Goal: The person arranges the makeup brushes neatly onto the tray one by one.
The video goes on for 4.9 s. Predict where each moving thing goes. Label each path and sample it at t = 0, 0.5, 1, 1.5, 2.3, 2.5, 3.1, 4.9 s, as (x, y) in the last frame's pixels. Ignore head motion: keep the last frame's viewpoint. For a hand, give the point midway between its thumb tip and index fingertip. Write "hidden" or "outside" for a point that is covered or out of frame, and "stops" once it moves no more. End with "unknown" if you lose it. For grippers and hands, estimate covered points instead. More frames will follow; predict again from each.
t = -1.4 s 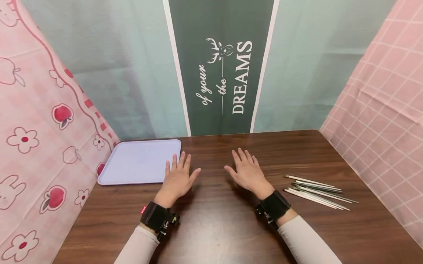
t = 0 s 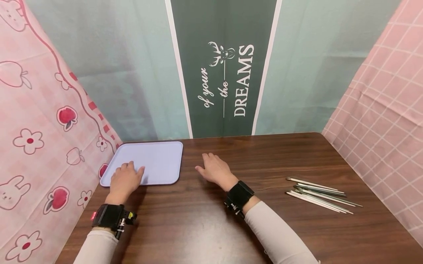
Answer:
lavender plastic tray: (143, 163) (143, 163) (146, 164) (146, 164) (147, 164) (148, 165) (155, 167) (198, 178)
left hand: (139, 167) (114, 171) (108, 174) (108, 176) (105, 179) (106, 180) (113, 183) unknown
right hand: (203, 162) (192, 165) (185, 171) (181, 177) (183, 180) (185, 180) (194, 184) (246, 196)

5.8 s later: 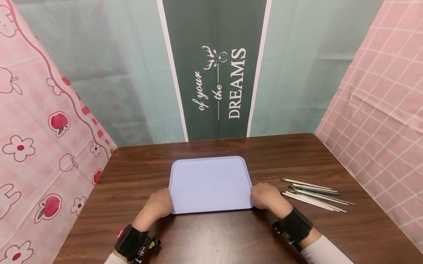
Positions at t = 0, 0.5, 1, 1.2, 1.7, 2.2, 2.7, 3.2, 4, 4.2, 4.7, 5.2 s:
lavender plastic tray: (210, 184) (217, 186) (221, 187) stops
left hand: (171, 203) (177, 205) (181, 205) stops
right hand: (262, 201) (269, 203) (275, 203) (275, 203) (276, 203) (274, 202) (291, 200) (306, 204) stops

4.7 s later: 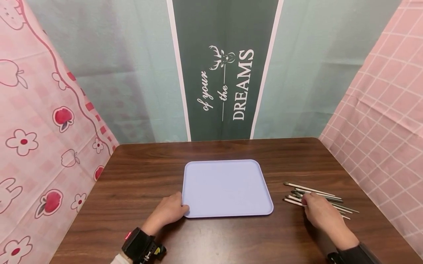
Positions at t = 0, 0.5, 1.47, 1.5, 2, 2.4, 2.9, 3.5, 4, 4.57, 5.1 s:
thin white makeup brush: (309, 207) (309, 209) (302, 204) (301, 204) (282, 197) (269, 194) (248, 190) (223, 187) (208, 186) (196, 187) (192, 188)
right hand: (312, 209) (312, 210) (304, 206) (303, 205) (286, 198) (273, 194) (252, 189) (227, 185) (212, 184) (199, 184) (194, 185)

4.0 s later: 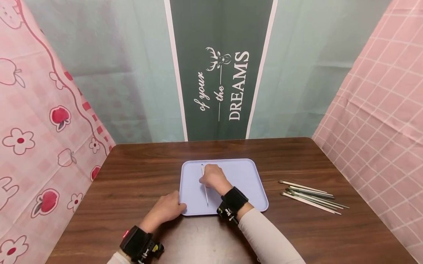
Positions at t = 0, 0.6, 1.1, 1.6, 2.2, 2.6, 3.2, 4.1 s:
thin white makeup brush: (205, 185) (193, 185) (189, 187) stops
right hand: (208, 182) (196, 183) (191, 184) (189, 184) (189, 183) (196, 178) (231, 178) (275, 187)

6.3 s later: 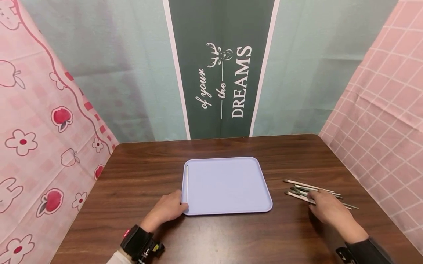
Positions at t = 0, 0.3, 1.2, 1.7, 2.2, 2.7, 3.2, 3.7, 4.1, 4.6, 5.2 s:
white makeup brush: (313, 202) (313, 203) (313, 201) (311, 196) (300, 191) (287, 189) (272, 187) (260, 186) (248, 185) (235, 184) (221, 183)
right hand: (317, 205) (319, 204) (321, 204) (321, 201) (306, 194) (291, 191) (275, 188) (263, 187) (253, 187) (240, 185) (226, 185)

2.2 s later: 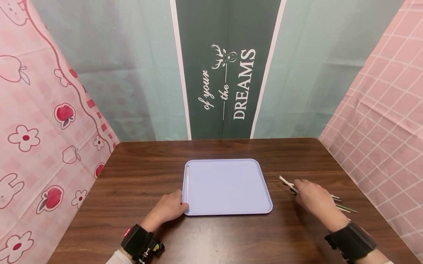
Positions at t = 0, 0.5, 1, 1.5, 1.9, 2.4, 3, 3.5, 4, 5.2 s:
white makeup brush: (301, 193) (288, 191) (273, 189) (261, 188) (249, 187) (236, 185) (222, 184) (211, 184) (204, 186) (195, 186)
right hand: (307, 197) (292, 193) (276, 190) (264, 189) (255, 188) (242, 187) (227, 186) (215, 186) (207, 186) (198, 186)

